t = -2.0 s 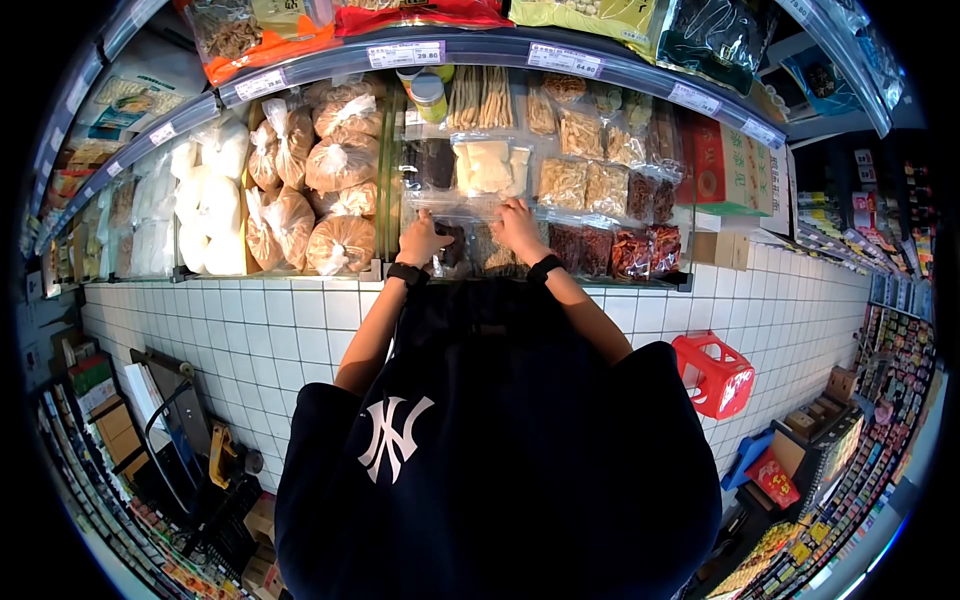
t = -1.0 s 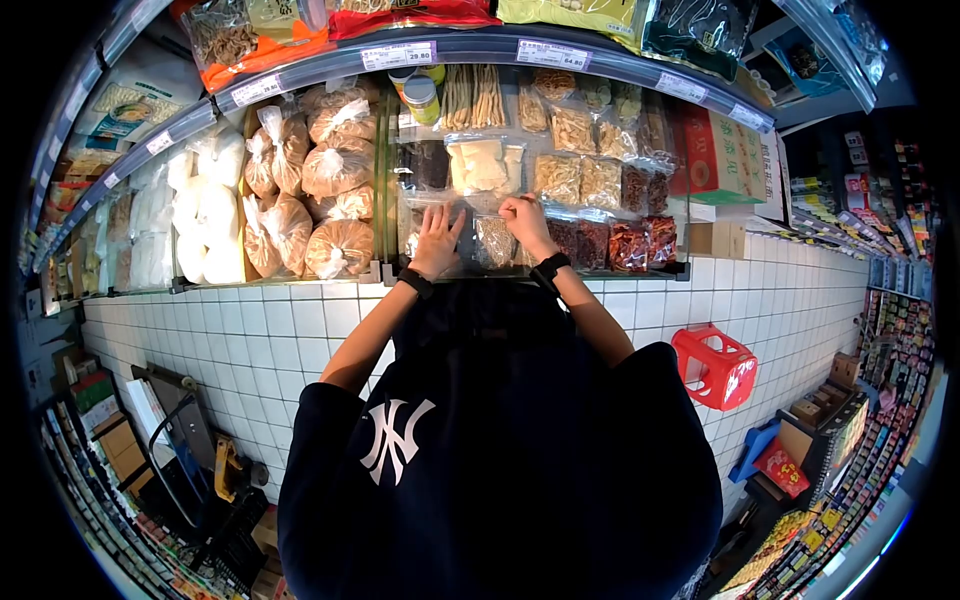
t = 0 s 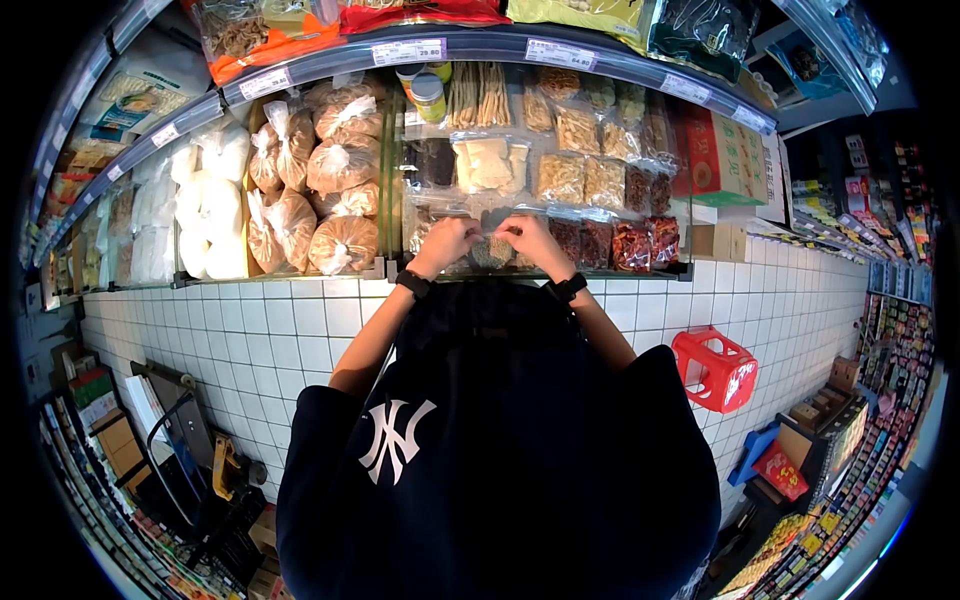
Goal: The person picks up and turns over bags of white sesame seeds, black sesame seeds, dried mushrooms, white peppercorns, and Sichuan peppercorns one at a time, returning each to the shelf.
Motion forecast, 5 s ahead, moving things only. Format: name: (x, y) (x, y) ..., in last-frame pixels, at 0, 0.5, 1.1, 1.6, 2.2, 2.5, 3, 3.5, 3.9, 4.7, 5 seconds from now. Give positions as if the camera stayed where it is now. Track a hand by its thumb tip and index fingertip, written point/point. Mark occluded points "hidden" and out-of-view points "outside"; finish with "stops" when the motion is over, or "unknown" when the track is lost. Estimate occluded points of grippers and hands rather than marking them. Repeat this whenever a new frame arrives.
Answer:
clear zip bag of white peppercorns: (492, 247) (490, 243) (488, 245) (488, 221) (465, 237) (445, 238) (420, 259) (386, 253) (367, 266) (415, 266) (439, 266)
left hand: (478, 233)/(477, 230) (485, 222)/(485, 220) (476, 226)/(477, 227) (463, 195)/(461, 196) (391, 189)/(398, 188) (363, 198)/(374, 200) (356, 215)/(365, 221) (306, 214)/(315, 216) (292, 219)/(304, 220) (383, 250)/(381, 242) (412, 240)/(417, 233)
right hand: (500, 231)/(502, 229) (507, 221)/(512, 219) (502, 226)/(508, 223) (509, 200)/(512, 200) (519, 204)/(529, 208) (492, 206)/(503, 210) (444, 227)/(460, 235) (410, 242)/(421, 245) (380, 248)/(390, 246) (424, 253)/(431, 247) (447, 247)/(451, 240)

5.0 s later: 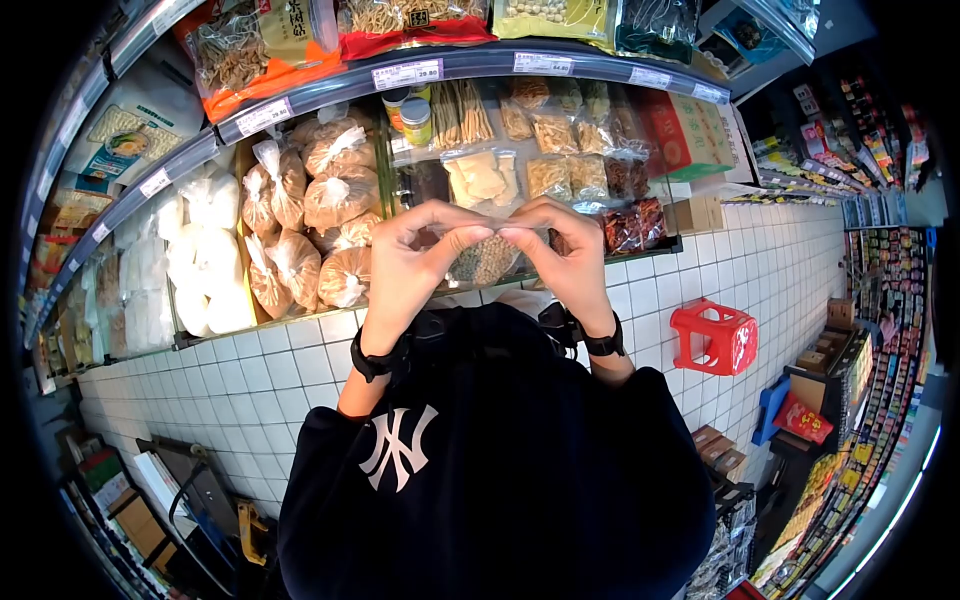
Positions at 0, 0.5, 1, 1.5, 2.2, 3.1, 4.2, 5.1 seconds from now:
clear zip bag of white peppercorns: (487, 258) (517, 245) (545, 228) (564, 209) (555, 187) (560, 187) (572, 190) (567, 204)
left hand: (481, 225)/(482, 219) (491, 200)/(492, 194) (539, 218)/(525, 202) (559, 201)/(540, 178) (557, 219)/(536, 189) (554, 250)/(542, 208) (559, 238)/(545, 213) (557, 233)/(543, 220)
right hand: (508, 230)/(509, 224) (542, 219)/(534, 206) (572, 200)/(565, 185) (570, 216)/(569, 193) (574, 225)/(565, 193) (568, 236)/(567, 214) (578, 249)/(567, 221) (579, 242)/(578, 223)

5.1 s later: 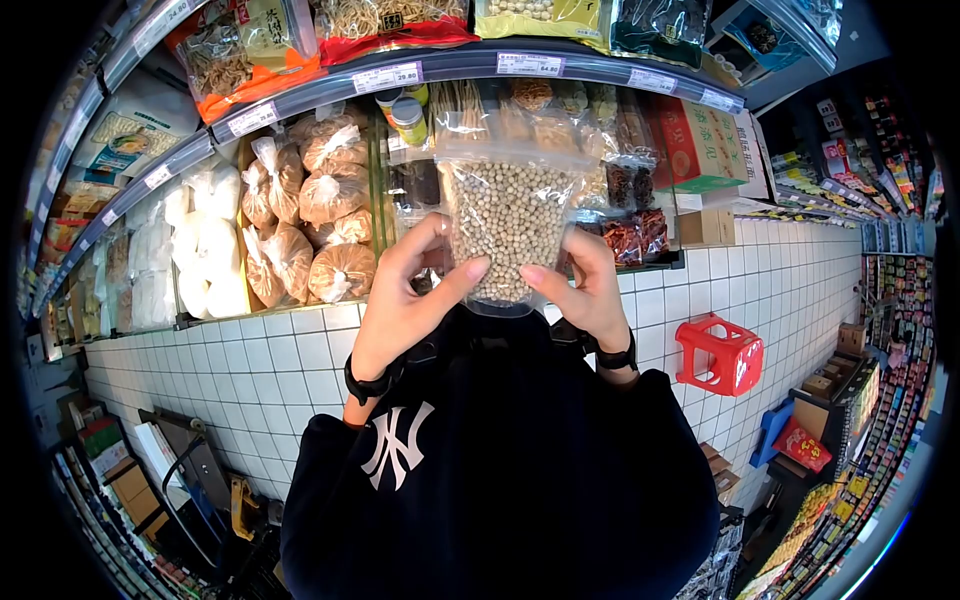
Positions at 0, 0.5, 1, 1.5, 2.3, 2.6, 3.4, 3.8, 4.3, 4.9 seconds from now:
clear zip bag of white peppercorns: (507, 225) (500, 229) (501, 231) (494, 231) (503, 229) (502, 234) (510, 252) (508, 258) (504, 267) (508, 274)
left hand: (486, 259)/(475, 243) (474, 252)/(459, 244) (471, 239)/(449, 243) (461, 240)/(442, 237) (474, 244)/(454, 240) (476, 250)/(455, 247) (486, 259)/(464, 251) (486, 259)/(468, 252) (484, 264)/(465, 261) (484, 260)/(468, 252)
right hand: (520, 267)/(524, 245) (517, 263)/(526, 244) (518, 258)/(527, 245) (508, 259)/(527, 250) (519, 243)/(546, 253) (518, 250)/(537, 249) (527, 248)/(522, 223) (522, 255)/(519, 228) (536, 249)/(532, 222) (539, 249)/(536, 236)

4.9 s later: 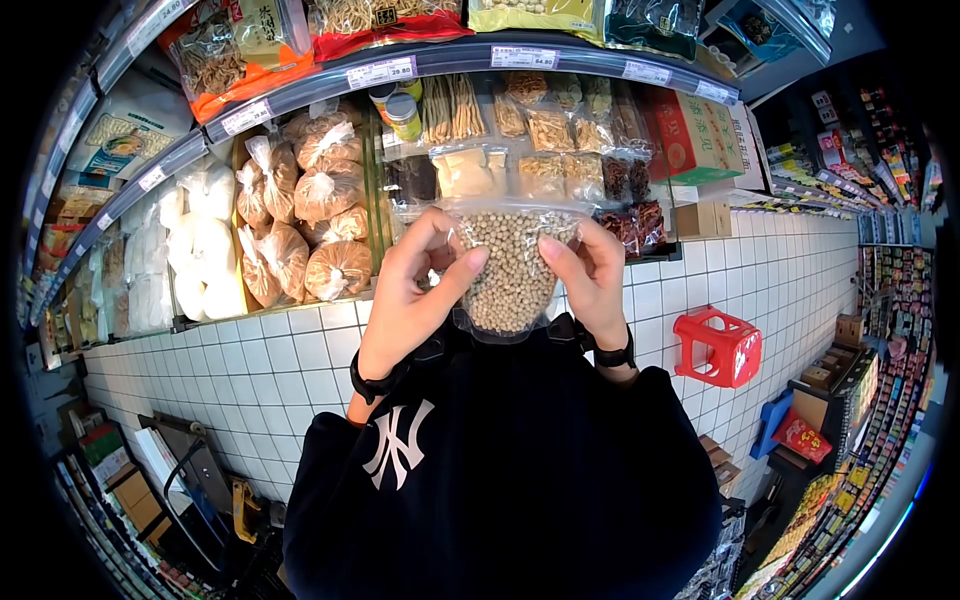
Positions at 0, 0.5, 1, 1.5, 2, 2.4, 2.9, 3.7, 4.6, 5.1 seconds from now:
clear zip bag of white peppercorns: (507, 264) (505, 275) (512, 284) (516, 294) (524, 280) (521, 267) (510, 249) (510, 209) (516, 190) (512, 191)
left hand: (483, 250)/(466, 243) (477, 256)/(458, 256) (487, 267)/(464, 265) (493, 269)/(467, 275) (507, 269)/(484, 261) (512, 275)/(494, 248) (505, 250)/(493, 210) (503, 255)/(489, 198) (489, 218)/(471, 206) (481, 220)/(462, 211)
right hand: (538, 239)/(534, 226) (527, 260)/(526, 231) (527, 273)/(528, 246) (531, 284)/(533, 256) (530, 283)/(529, 260) (531, 270)/(532, 250) (518, 276)/(516, 241) (522, 247)/(519, 204) (519, 230)/(514, 199) (528, 221)/(525, 181)

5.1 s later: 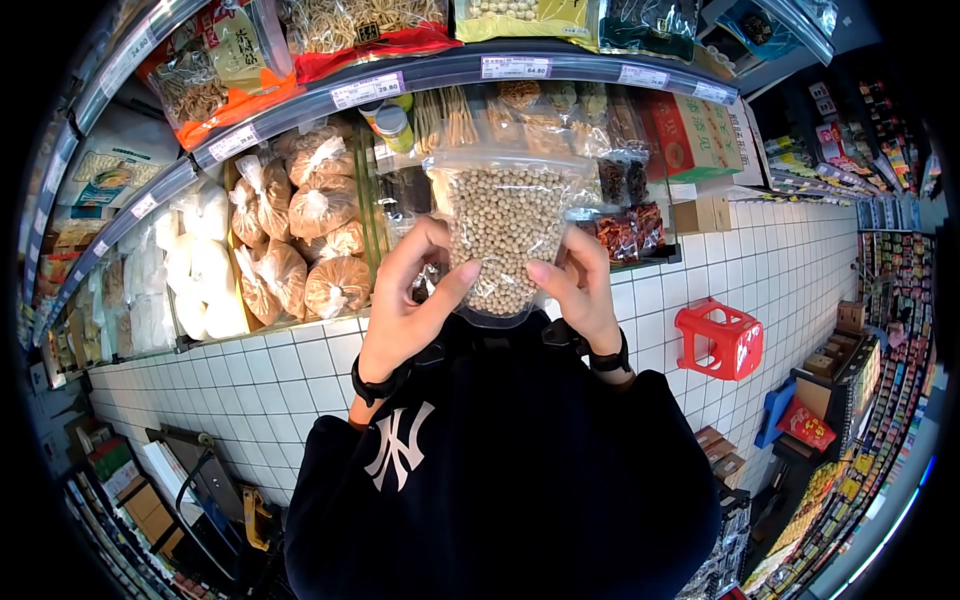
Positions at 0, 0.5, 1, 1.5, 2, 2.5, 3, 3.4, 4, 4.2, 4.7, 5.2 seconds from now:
clear zip bag of white peppercorns: (507, 231) (514, 234) (511, 239) (514, 241) (509, 240) (512, 245) (505, 264) (508, 271) (501, 267) (501, 267) (504, 266) (499, 258)
left hand: (476, 263)/(456, 255) (476, 263)/(461, 259) (472, 265)/(456, 264) (477, 267)/(460, 263) (474, 257)/(455, 251) (480, 263)/(461, 257) (496, 272)/(469, 257) (499, 284)/(475, 254) (510, 302)/(486, 247) (510, 302)/(485, 252) (511, 299)/(485, 256) (508, 296)/(482, 248)
right hand: (524, 262)/(520, 216) (531, 261)/(525, 231) (528, 269)/(524, 233) (546, 250)/(545, 252) (535, 259)/(548, 263) (521, 270)/(529, 255) (514, 276)/(515, 237) (529, 265)/(523, 236) (548, 247)/(553, 258) (551, 248)/(543, 245) (556, 245)/(544, 229) (523, 263)/(526, 246)

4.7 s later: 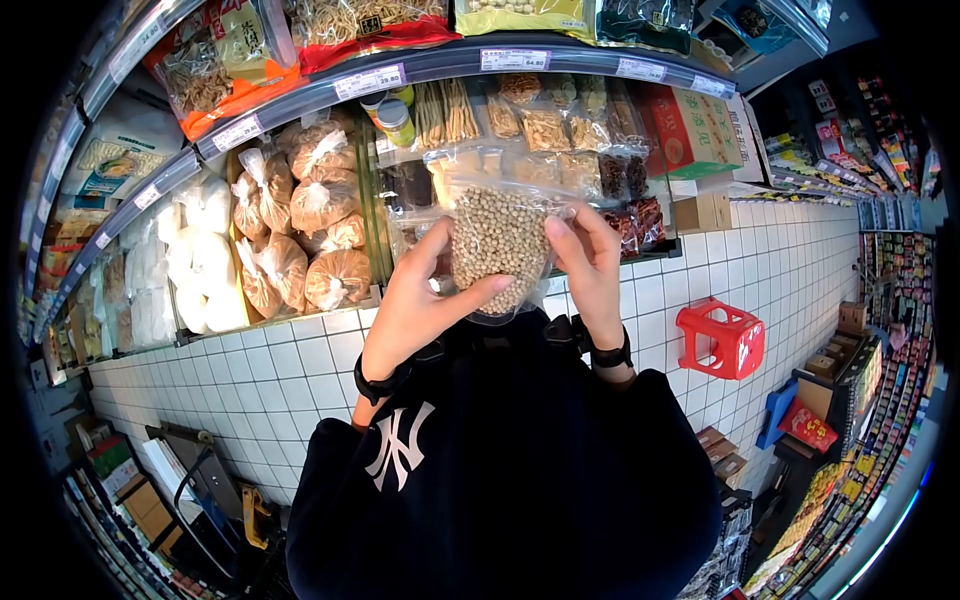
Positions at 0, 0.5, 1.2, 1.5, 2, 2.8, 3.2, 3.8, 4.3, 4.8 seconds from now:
clear zip bag of white peppercorns: (501, 243) (496, 236) (493, 240) (497, 242) (516, 230) (507, 217) (504, 218) (495, 221) (503, 227) (498, 233)
left hand: (508, 276)/(482, 234) (504, 272)/(478, 226) (483, 263)/(470, 239) (485, 263)/(471, 247) (495, 281)/(480, 259) (489, 271)/(472, 256) (485, 263)/(471, 249) (477, 262)/(451, 256) stops
right hand: (552, 221)/(541, 206) (519, 241)/(523, 225) (500, 285)/(505, 242) (499, 307)/(494, 251) (511, 283)/(511, 248) (503, 282)/(499, 246) (502, 278)/(501, 247) (509, 261)/(514, 223) (516, 260)/(518, 224) (515, 251)/(529, 243)

